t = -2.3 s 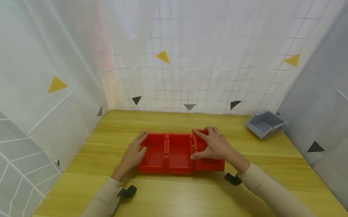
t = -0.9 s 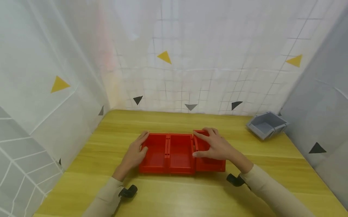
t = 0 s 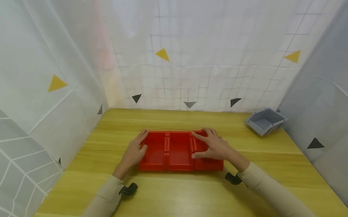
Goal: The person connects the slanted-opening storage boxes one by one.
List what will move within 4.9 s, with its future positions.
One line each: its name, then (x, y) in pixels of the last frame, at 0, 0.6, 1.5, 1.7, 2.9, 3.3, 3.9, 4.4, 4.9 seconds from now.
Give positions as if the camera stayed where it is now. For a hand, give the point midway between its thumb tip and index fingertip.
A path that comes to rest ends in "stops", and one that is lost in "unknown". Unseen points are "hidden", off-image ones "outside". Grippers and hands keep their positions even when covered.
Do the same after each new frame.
red storage bin: (208, 152) (207, 151) (198, 148) stops
left hand: (151, 137) (151, 137) (148, 136) (147, 136) (146, 136) stops
right hand: (196, 144) (196, 146) (212, 136) (218, 131) (277, 122) (283, 121) (283, 122) (281, 119) (279, 114)

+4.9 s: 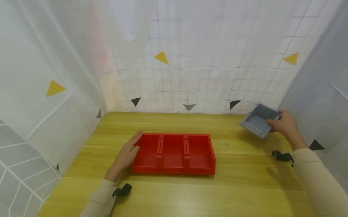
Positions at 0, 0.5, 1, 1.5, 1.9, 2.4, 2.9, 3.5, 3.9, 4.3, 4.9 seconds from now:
gray storage bin: (260, 121) (253, 121) (249, 123) (245, 128) (240, 133) (233, 140) (229, 143) stops
right hand: (279, 116) (270, 114) (264, 115) (258, 119) (251, 124) (243, 129) (238, 132) stops

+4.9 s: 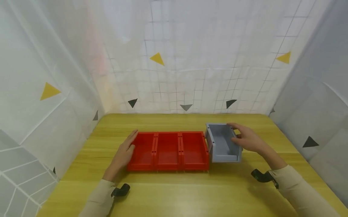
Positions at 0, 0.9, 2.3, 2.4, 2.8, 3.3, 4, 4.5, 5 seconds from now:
right hand: (233, 132) (231, 132) (216, 130) stops

